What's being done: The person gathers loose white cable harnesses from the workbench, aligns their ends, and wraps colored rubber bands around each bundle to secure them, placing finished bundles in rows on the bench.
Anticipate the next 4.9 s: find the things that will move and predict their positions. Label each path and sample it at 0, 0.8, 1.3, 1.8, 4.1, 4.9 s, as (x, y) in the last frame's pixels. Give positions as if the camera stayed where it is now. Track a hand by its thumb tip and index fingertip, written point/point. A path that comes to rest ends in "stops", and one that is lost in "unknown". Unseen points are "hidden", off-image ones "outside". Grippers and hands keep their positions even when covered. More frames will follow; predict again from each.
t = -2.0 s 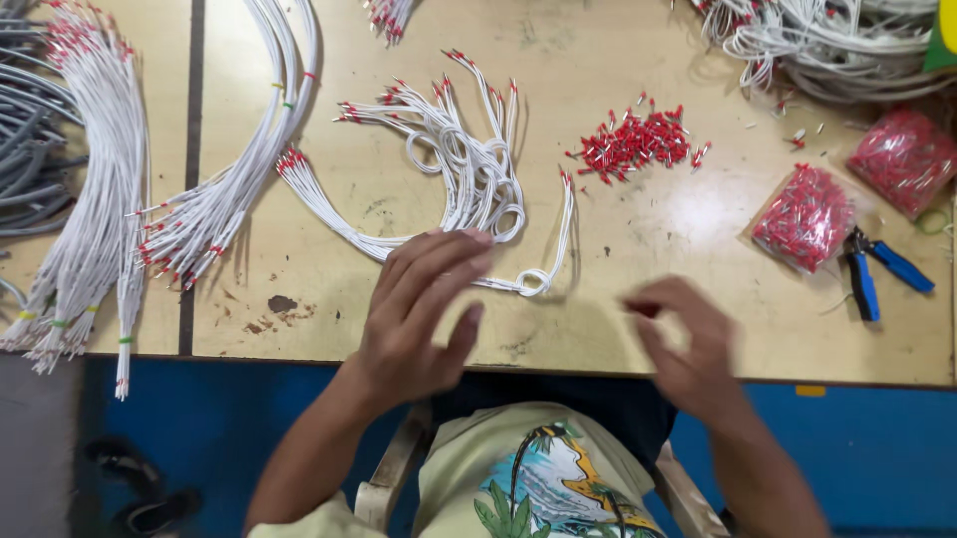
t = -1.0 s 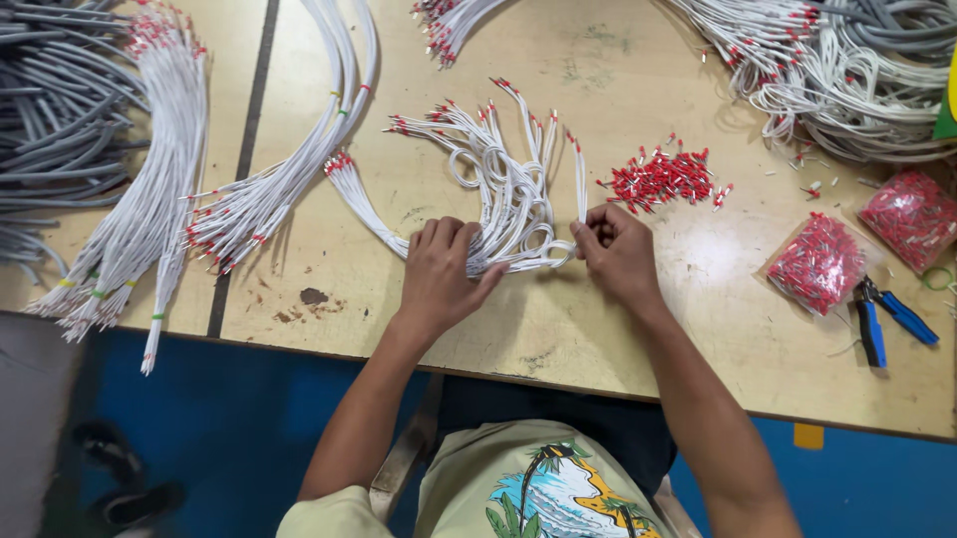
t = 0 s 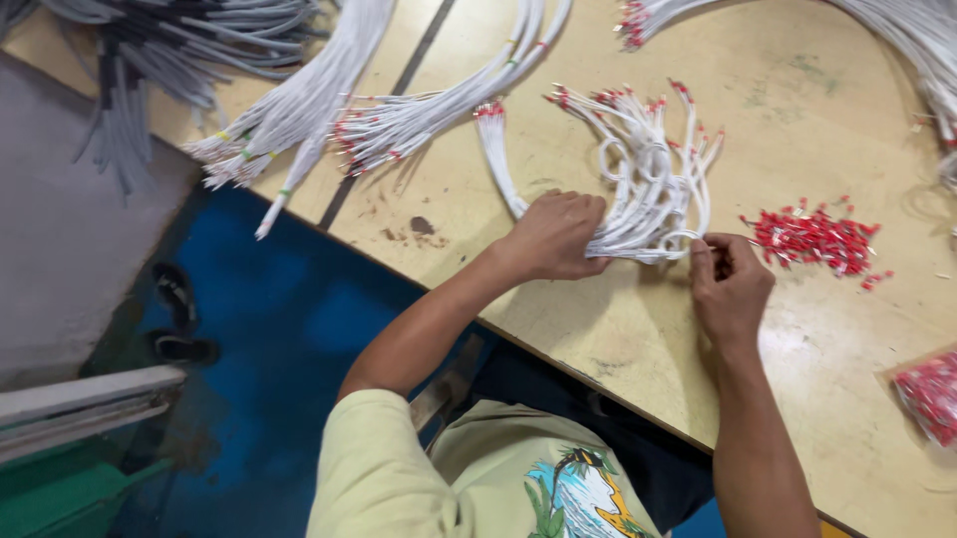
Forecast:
thick banded bundle of white cables: (321, 78) (321, 78) (321, 78) (321, 78) hidden (630, 469)
left hand: (605, 257)/(587, 222) (598, 247)/(579, 216) (594, 272)/(576, 235) (372, 46)/(325, 10) unknown
right hand: (695, 240)/(700, 241) (682, 237)/(681, 213) (673, 216)/(658, 198) (655, 214)/(651, 196) (685, 271)/(696, 257) (723, 456)/(746, 484)

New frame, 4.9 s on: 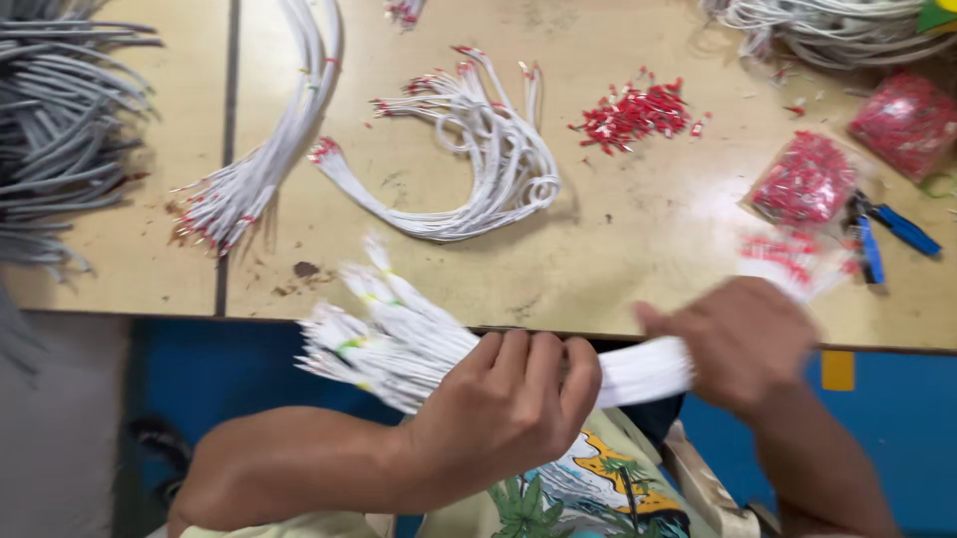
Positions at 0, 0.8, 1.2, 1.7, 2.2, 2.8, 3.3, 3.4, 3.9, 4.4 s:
thick banded bundle of white cables: (576, 374) (557, 301) (543, 265) (543, 235) (544, 232) (528, 237) stops
small red ferrule: (368, 126) (368, 126) (368, 126) (368, 126) (368, 126) hidden hidden hidden hidden (367, 102)
left hand: (546, 373)/(553, 341) (531, 297)/(534, 271) (503, 273)/(503, 242) (503, 260)/(497, 218) (465, 216)/(455, 182) (375, 100)/(367, 89) (380, 94)/(372, 94) (381, 95)/(373, 96) (372, 103)/(367, 102) (347, 86)/(347, 77)
right hand: (633, 311)/(662, 326) (617, 248)/(642, 258) (609, 229)/(588, 206) (571, 254)/(558, 200) (562, 240)/(542, 209) (487, 202)/(480, 166) (419, 117)/(416, 92) (421, 110)/(419, 88) (403, 109)/(396, 90) (393, 92)/(396, 86)

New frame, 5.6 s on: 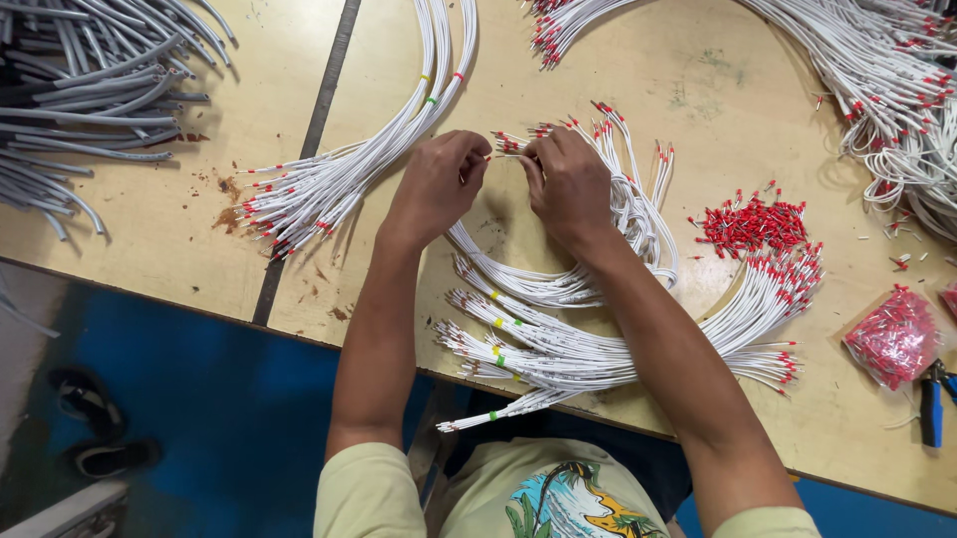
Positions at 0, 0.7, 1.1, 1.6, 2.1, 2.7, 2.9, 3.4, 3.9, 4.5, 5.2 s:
left hand: (483, 161)/(485, 151) (488, 159)/(492, 153) (489, 159)/(495, 152) (484, 154)/(491, 148) (529, 166)/(534, 141) (528, 160)/(535, 143) (528, 158)/(542, 143) (544, 169)/(546, 128) (551, 169)/(554, 162) (554, 169)/(557, 159) (544, 168)/(546, 147)
right hand: (522, 160)/(530, 156) (525, 158)/(535, 156) (524, 159)/(533, 157) (525, 159)/(534, 157) (537, 154)/(542, 147) (541, 165)/(538, 156) (546, 166)/(549, 160) (572, 144)/(575, 132) (578, 142)/(581, 138) (573, 150)/(576, 143) (568, 161)/(575, 141)

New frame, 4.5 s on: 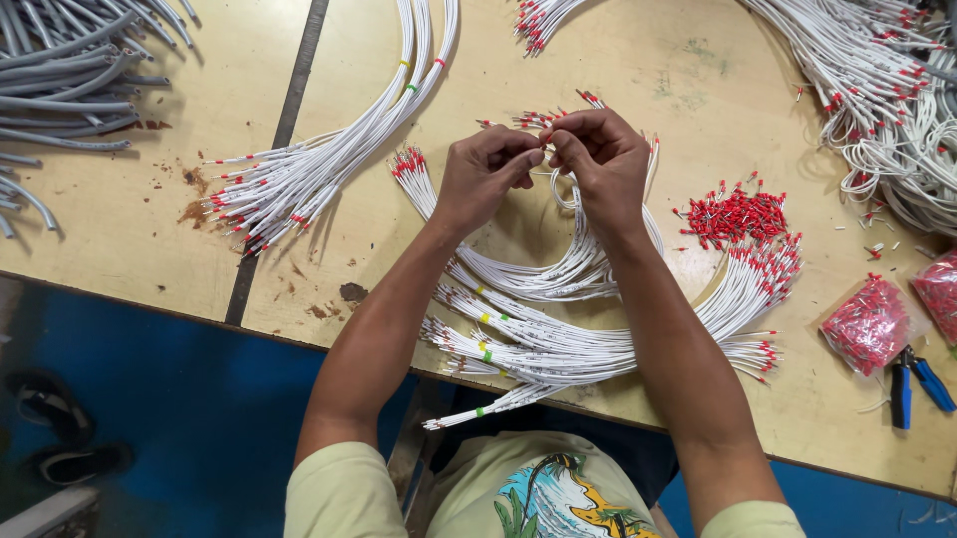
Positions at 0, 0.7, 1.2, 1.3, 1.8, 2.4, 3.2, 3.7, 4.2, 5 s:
bunch of looped white cables with red tips: (588, 251) (588, 251) (588, 251) (588, 251) (600, 256) (599, 255) (600, 252) (604, 250) (614, 246) (625, 245)
left hand: (537, 154)/(540, 144) (527, 154)/(528, 131) (506, 180)/(487, 141) (514, 184)/(501, 166) (609, 245)/(570, 216) (604, 211)/(601, 225) (594, 232)/(591, 221) (592, 228)/(595, 216) (624, 238)/(616, 222) (660, 242)/(637, 219)
right hand: (556, 133)/(560, 127) (552, 146)/(558, 124) (694, 233)/(702, 214) (703, 252)/(711, 235) (664, 276)/(689, 244) (643, 256)/(685, 214) (660, 251)/(665, 251) (673, 232)/(677, 237) (671, 209)/(669, 208) (670, 220)/(669, 210)

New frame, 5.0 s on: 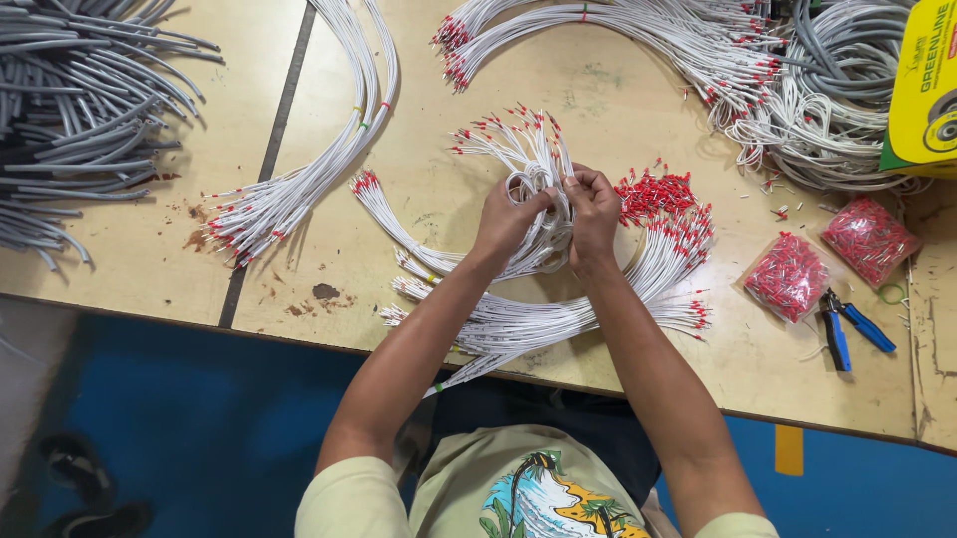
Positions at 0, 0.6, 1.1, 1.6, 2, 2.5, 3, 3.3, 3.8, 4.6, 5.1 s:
bunch of looped white cables with red tips: (549, 217) (548, 216) (547, 220) (546, 215) (549, 223) (553, 227) (547, 226) (544, 234) stops
left hand: (553, 192)/(540, 182) (562, 204)/(537, 182) (555, 203)/(535, 191) (560, 206)/(540, 186) (567, 215)/(546, 180) (577, 235)/(546, 191) (577, 239)/(549, 201) (576, 245)/(549, 205) (573, 249)/(553, 207) stops
right hand: (569, 180)/(568, 173) (575, 184)/(575, 181) (567, 186)/(568, 184) (568, 188)/(578, 180) (578, 197)/(592, 180) (591, 225)/(585, 202) (590, 239)/(581, 218) (630, 198)/(621, 172) (553, 119)/(535, 113) (546, 129)/(537, 116) (517, 186)/(499, 146)

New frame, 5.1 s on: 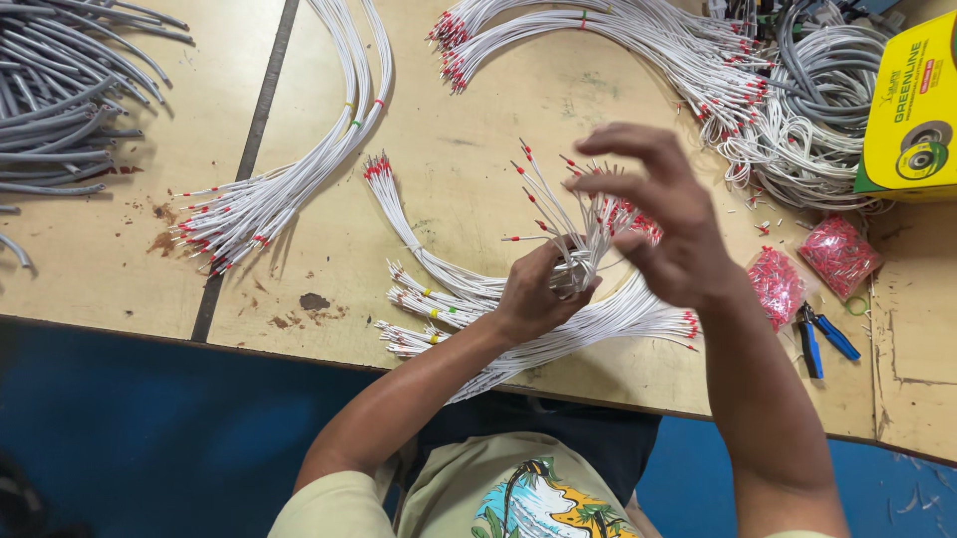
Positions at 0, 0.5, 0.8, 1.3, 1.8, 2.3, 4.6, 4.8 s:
bunch of looped white cables with red tips: (573, 269) (571, 271) (565, 269) (555, 267) (560, 242) (548, 164) outside outside
left hand: (596, 283)/(579, 239) (594, 281)/(578, 241) (589, 280)/(572, 241) (581, 279)/(561, 239) (589, 250)/(568, 211) (561, 159)/(523, 107) outside outside
right hand: (605, 244)/(568, 192) (662, 224)/(615, 168) (655, 252)/(632, 198) (648, 259)/(652, 238) (644, 313)/(651, 294) (647, 312)/(656, 291) (363, 78)/(354, 39) (339, 51)/(339, 15)

